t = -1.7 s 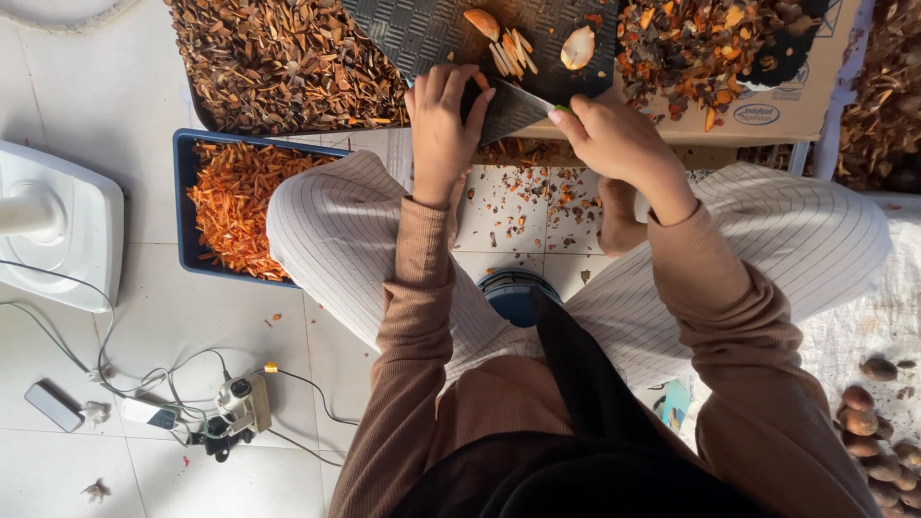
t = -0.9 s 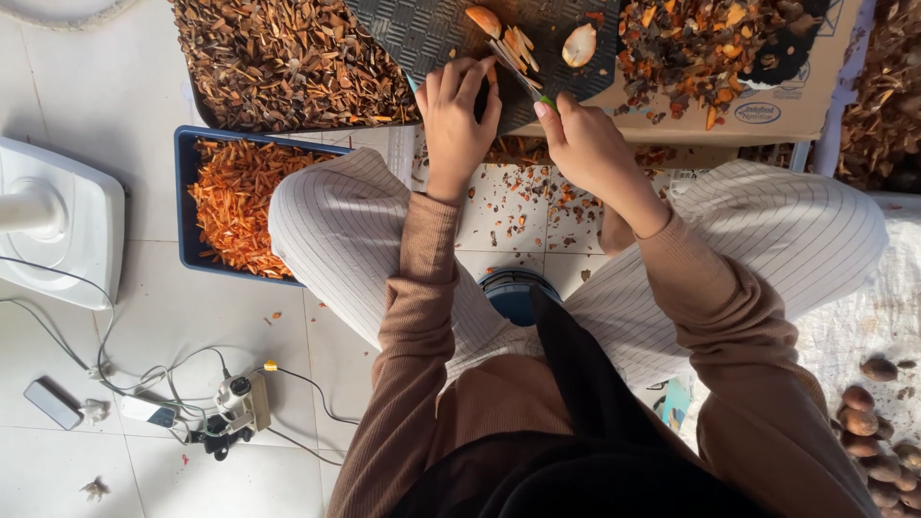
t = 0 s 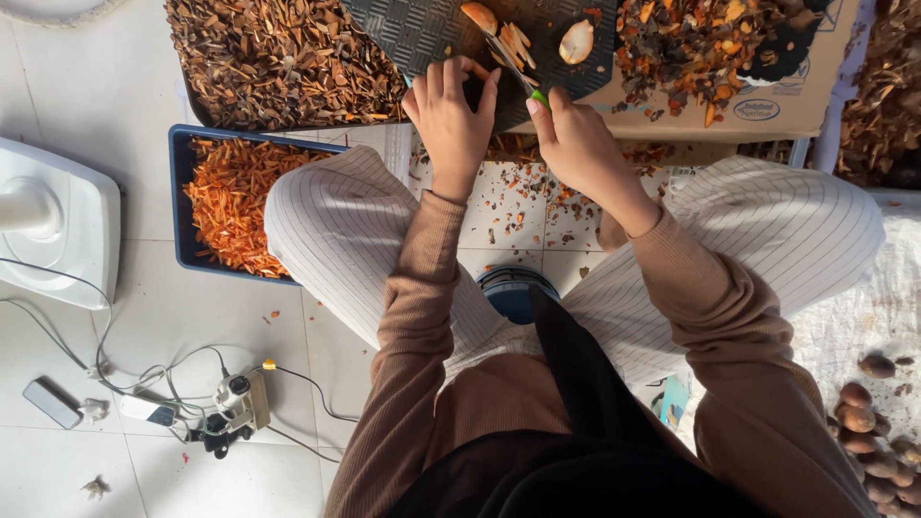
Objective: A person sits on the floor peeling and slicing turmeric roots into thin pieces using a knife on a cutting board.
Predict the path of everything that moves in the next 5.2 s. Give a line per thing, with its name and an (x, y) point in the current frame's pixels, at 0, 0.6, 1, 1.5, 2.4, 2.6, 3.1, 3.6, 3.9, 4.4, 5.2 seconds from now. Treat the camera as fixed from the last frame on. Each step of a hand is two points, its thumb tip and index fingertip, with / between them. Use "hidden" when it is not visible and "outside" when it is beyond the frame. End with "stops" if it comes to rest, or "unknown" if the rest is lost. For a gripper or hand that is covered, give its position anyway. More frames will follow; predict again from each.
knife with green handle: (524, 82) (519, 95) (517, 97) (515, 100) (505, 101) (513, 103) (519, 99) (514, 103) (516, 104) (516, 104) (526, 97)
left hand: (496, 75)/(472, 69) (488, 81)/(489, 59) (490, 81)/(485, 59) (485, 79)/(482, 61) (482, 86)/(485, 74) (484, 82)/(487, 66) (486, 83)/(484, 75) (486, 85)/(484, 75) (487, 84)/(485, 74) stops
right hand: (534, 106)/(547, 123) (525, 118)/(535, 131) (524, 119)/(536, 132) (522, 121)/(536, 136) (515, 115)/(531, 125) (520, 119)/(536, 130) (525, 120)/(544, 133) (525, 118)/(545, 126) (525, 120)/(542, 129) (526, 118)/(544, 126) (535, 116)/(554, 139)

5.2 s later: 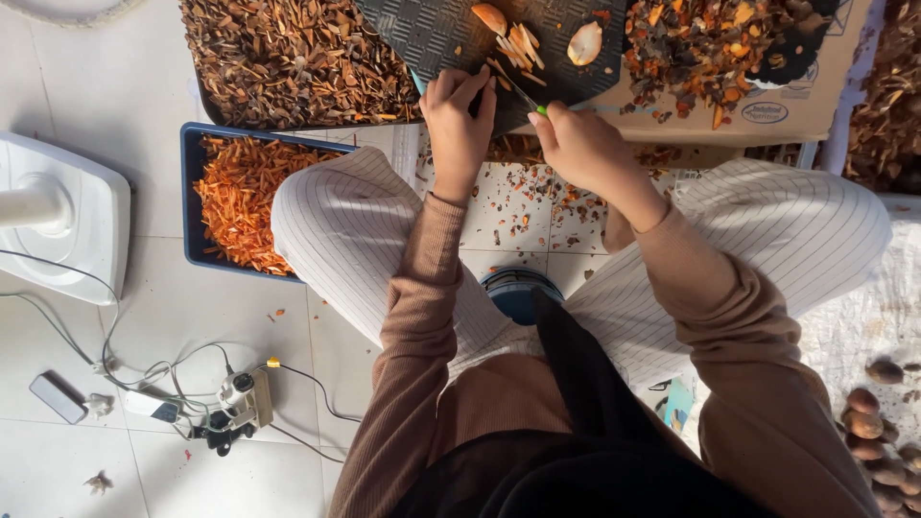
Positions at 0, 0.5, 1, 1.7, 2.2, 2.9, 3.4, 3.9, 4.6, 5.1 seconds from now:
knife with green handle: (530, 101) (549, 80) (535, 88) (533, 89) (541, 87) (538, 86) (532, 88) (529, 90) (519, 98) (513, 104)
left hand: (491, 85)/(488, 70) (494, 81)/(487, 55) (503, 90)/(506, 56) (499, 82)/(486, 54) (500, 76)/(485, 49) (498, 78)/(482, 57) (495, 83)/(483, 65) (490, 83)/(481, 65) (491, 82)/(488, 72) (489, 91)/(490, 76)
right hand: (538, 119)/(556, 143) (551, 100)/(565, 124) (536, 108)/(556, 134) (535, 110)/(551, 133) (541, 105)/(555, 127) (537, 108)/(552, 127) (534, 109)/(552, 132) (529, 109)/(551, 136) (524, 120)/(544, 141) (515, 122)/(529, 137)

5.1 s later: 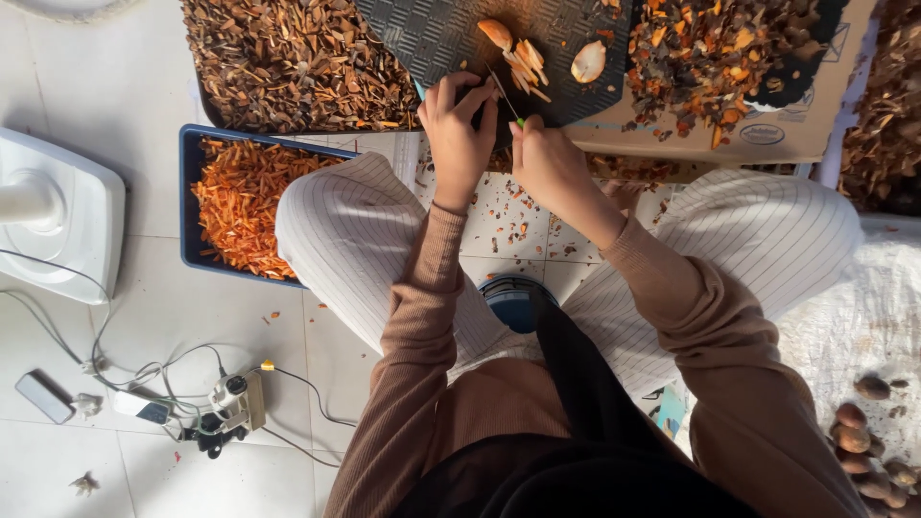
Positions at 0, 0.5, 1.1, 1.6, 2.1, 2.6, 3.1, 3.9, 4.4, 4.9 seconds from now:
knife with green handle: (515, 114) (528, 119) (551, 86) (553, 81) (582, 59) (611, 64) (552, 106) (527, 102) stops
orange turmeric wedge: (495, 33) (495, 33) (495, 33) (495, 33) (501, 36) (498, 30) (475, 67) (501, 91) stops
left hand: (492, 100)/(494, 86) (487, 92)/(486, 80) (505, 75)/(509, 64) (526, 65)/(527, 57) (488, 53)/(502, 10) (488, 36)/(487, 22) (461, 64)/(465, 45) (492, 93)/(490, 90) stops
right hand: (517, 131)/(530, 146) (542, 141)/(551, 149) (556, 108)/(572, 137) (554, 106)/(562, 140) (592, 89)/(600, 130) (609, 87)/(616, 120) (566, 124)/(581, 148) (536, 129)/(548, 148) (530, 129)/(543, 145) (526, 132)/(542, 144)

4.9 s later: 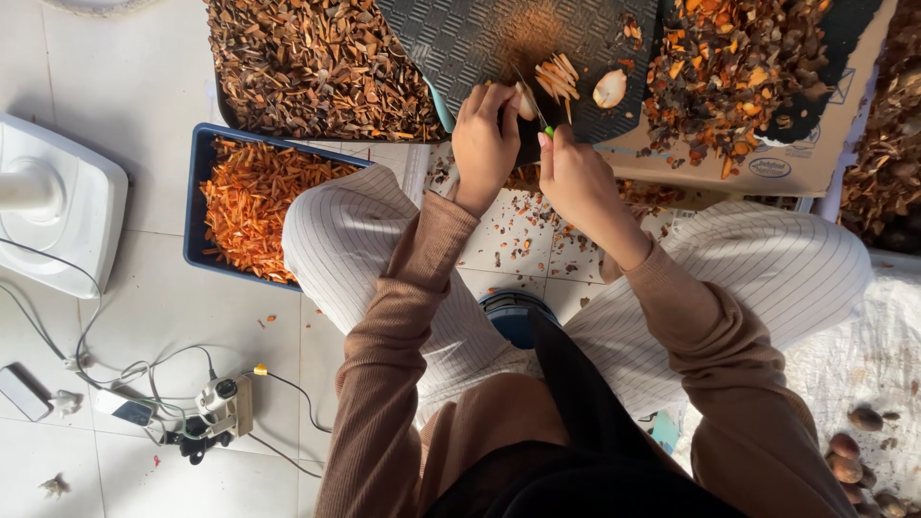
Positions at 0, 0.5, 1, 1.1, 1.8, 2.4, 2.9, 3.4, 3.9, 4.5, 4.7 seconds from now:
knife with green handle: (540, 115) (535, 114) (532, 105) (531, 104) (526, 102) (533, 105) (545, 89) (555, 95) (551, 102) (573, 89) (587, 90)
pale cut turmeric sliver: hidden hidden hidden hidden hidden (517, 100) (506, 100) (489, 86) stops
left hand: (512, 102)/(511, 97) (510, 101)/(511, 93) (508, 103)/(509, 99) (509, 104)/(511, 104) (506, 104)/(513, 106) (508, 105)/(515, 109) (522, 126)/(507, 70) (536, 120)/(514, 77) (539, 117)/(521, 87) (537, 114)/(519, 90) (536, 117)/(515, 81)
right hand: (543, 142)/(557, 155) (538, 136)/(550, 150) (536, 127)/(548, 140) (537, 126)/(548, 140) (532, 121)/(542, 131) (541, 126)/(550, 134) (558, 117)/(562, 139) (565, 125)/(562, 150) (559, 129)/(557, 160) (574, 115)/(570, 151) (586, 113)/(579, 151)

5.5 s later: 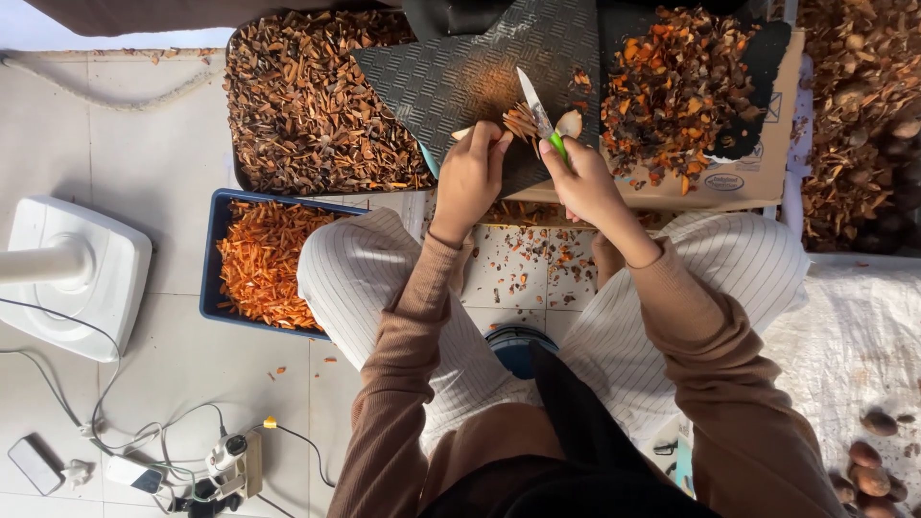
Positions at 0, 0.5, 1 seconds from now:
knife with green handle: (545, 125) (542, 134) (554, 147)
left hand: (508, 141)/(498, 139) (503, 141)/(511, 129) (529, 157)/(501, 130)
right hand: (548, 144)/(552, 177) (546, 153)/(549, 182) (558, 165)/(561, 192)

